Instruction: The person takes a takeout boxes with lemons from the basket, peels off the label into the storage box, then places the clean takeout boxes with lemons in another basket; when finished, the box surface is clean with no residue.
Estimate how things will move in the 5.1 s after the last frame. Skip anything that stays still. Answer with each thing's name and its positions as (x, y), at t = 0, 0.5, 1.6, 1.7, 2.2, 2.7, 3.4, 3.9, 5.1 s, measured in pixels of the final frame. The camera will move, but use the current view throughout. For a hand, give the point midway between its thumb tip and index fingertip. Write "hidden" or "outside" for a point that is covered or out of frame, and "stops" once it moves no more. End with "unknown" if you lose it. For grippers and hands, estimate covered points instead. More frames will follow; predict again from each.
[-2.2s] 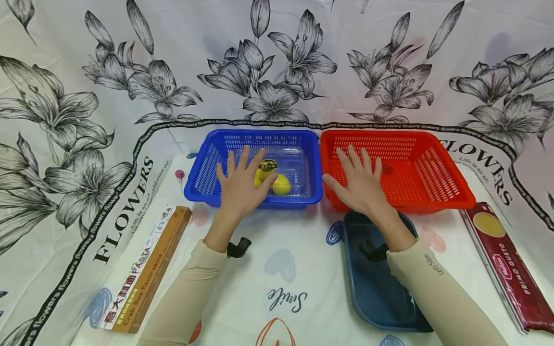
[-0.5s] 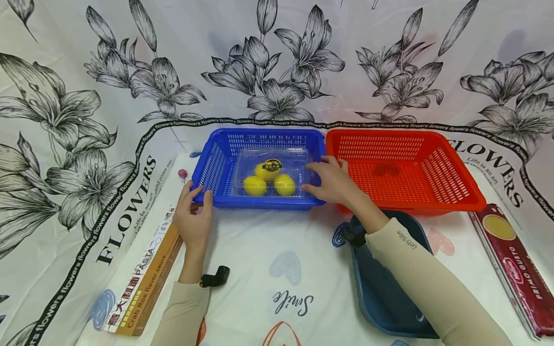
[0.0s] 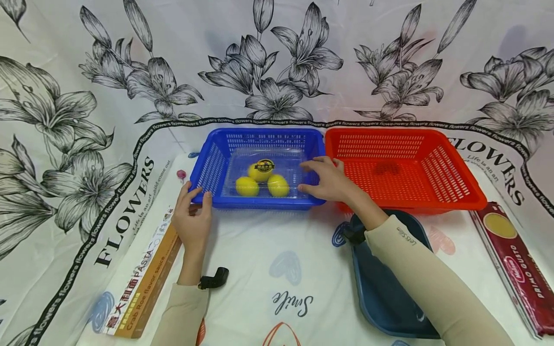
clear plastic takeout box with lemons: (266, 173) (266, 174) (267, 170) (268, 170) (273, 170) (277, 168) (296, 156) (304, 174) (302, 256)
round black and gold sticker label: (265, 165) (264, 165) (260, 162) (262, 162) (265, 163) (269, 162) (291, 145) (301, 162) (292, 250)
right hand: (294, 176) (290, 167) (283, 156) (284, 157) (287, 157) (293, 155) (324, 143) (343, 162) (332, 248)

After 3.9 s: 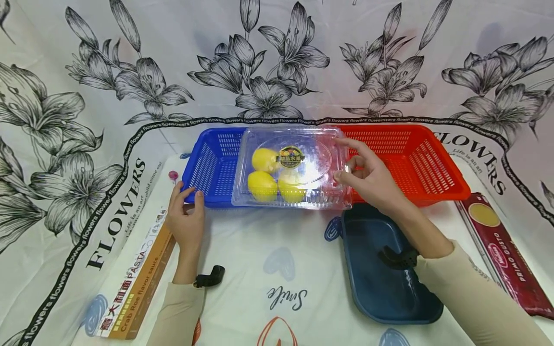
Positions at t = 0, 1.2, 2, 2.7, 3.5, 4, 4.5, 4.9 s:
clear plastic takeout box with lemons: (293, 168) (290, 248) (284, 249) stops
round black and gold sticker label: (290, 158) (283, 244) (280, 239) stops
left hand: (189, 189) (190, 189) (190, 189) (189, 187) (257, 228) (255, 240) stops
right hand: (331, 157) (322, 242) (312, 245) (316, 242) (301, 220) (271, 237) (263, 244) (267, 247)

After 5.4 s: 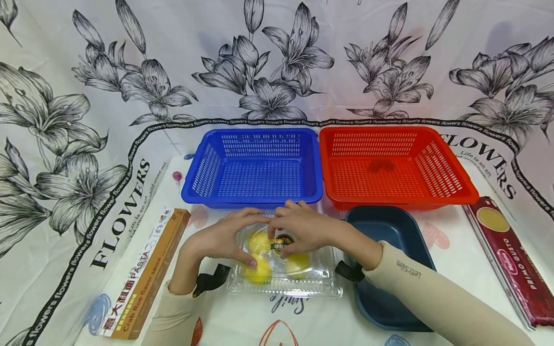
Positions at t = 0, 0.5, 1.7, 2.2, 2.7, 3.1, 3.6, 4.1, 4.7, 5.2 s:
round black and gold sticker label: (282, 244) (282, 245) (298, 242) (347, 228) (375, 241) (372, 244) stops
right hand: (270, 251) (272, 251) (289, 237) (343, 221) (370, 234) (367, 238) (365, 240) (369, 232) (408, 207) (447, 169)

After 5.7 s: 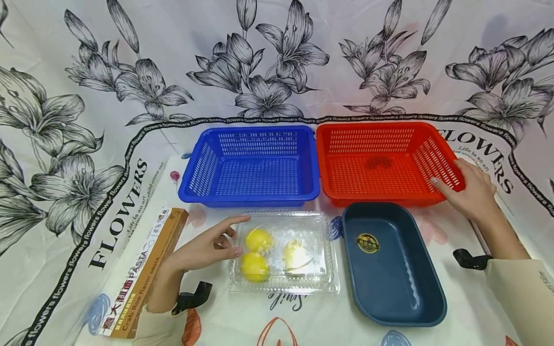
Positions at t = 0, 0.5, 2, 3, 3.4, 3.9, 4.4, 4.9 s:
clear plastic takeout box with lemons: (284, 252) (282, 253) (335, 174) (380, 157) (377, 159) (377, 162) (379, 167) (381, 167)
left hand: (239, 237) (240, 234) (281, 151) (342, 139) (346, 142) (350, 144) (347, 150) (347, 152)

